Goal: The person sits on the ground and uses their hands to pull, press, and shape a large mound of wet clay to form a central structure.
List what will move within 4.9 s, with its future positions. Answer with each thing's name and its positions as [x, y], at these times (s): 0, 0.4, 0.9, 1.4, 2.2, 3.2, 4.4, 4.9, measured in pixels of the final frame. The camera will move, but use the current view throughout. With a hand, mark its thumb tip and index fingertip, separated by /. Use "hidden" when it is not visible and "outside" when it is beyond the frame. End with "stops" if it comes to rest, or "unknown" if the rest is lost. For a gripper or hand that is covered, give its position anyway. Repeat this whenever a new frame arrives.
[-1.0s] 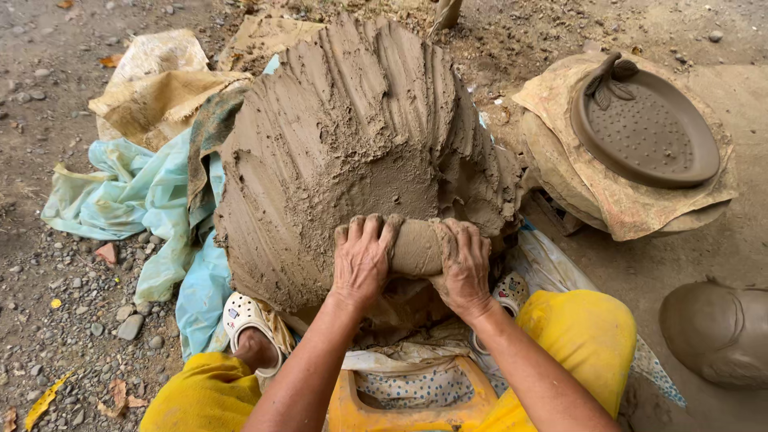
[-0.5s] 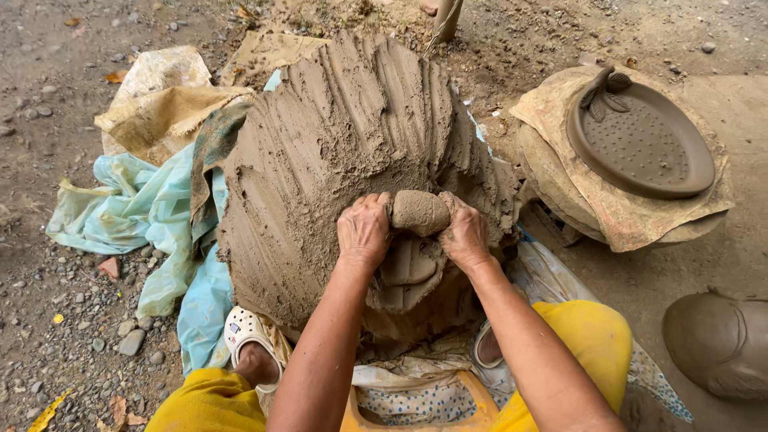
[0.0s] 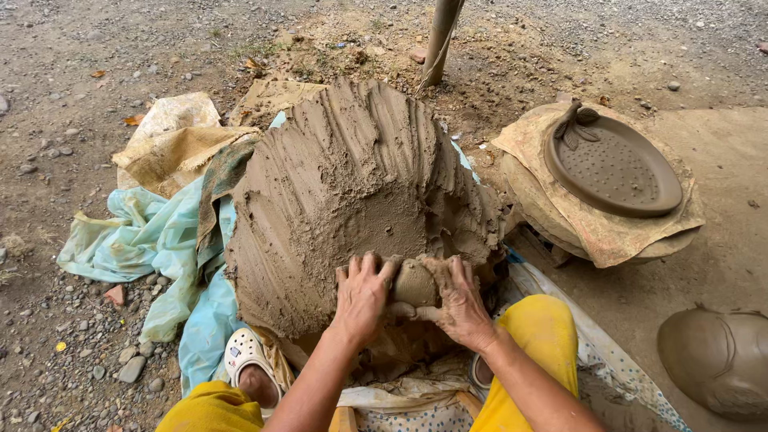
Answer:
small lump of wet clay: [412, 288] [413, 262] [411, 263] [409, 259] [411, 258] [411, 255] [420, 263] [415, 263]
left hand: [399, 305]/[396, 253] [385, 235]/[395, 225] [383, 249]/[392, 222] [376, 243]/[388, 224] stops
right hand: [412, 309]/[434, 251] [440, 246]/[444, 234] [432, 271]/[446, 246] [431, 250]/[432, 248] [428, 248]/[435, 230] [431, 251]/[436, 234] [511, 302]/[512, 281] [418, 290]/[444, 229]

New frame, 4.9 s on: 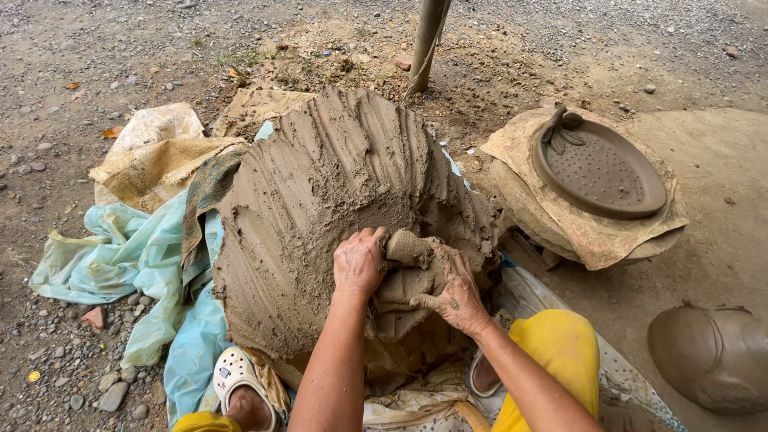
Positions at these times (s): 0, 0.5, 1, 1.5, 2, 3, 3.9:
small lump of wet clay: [406, 274] [407, 269] [404, 270] [409, 268] [410, 270] [412, 273] [415, 345]
left hand: [367, 252]/[379, 232] [367, 250]/[380, 229] [368, 252]/[379, 229] [417, 296]/[383, 249] [371, 252]/[376, 233] [384, 262]/[382, 239] [426, 359]/[437, 329]
right hand: [411, 302]/[434, 238] [437, 255]/[435, 252] [414, 281]/[438, 244] [435, 268]/[441, 254] [410, 294]/[460, 246] [425, 216]/[456, 175] [454, 327]/[421, 318]

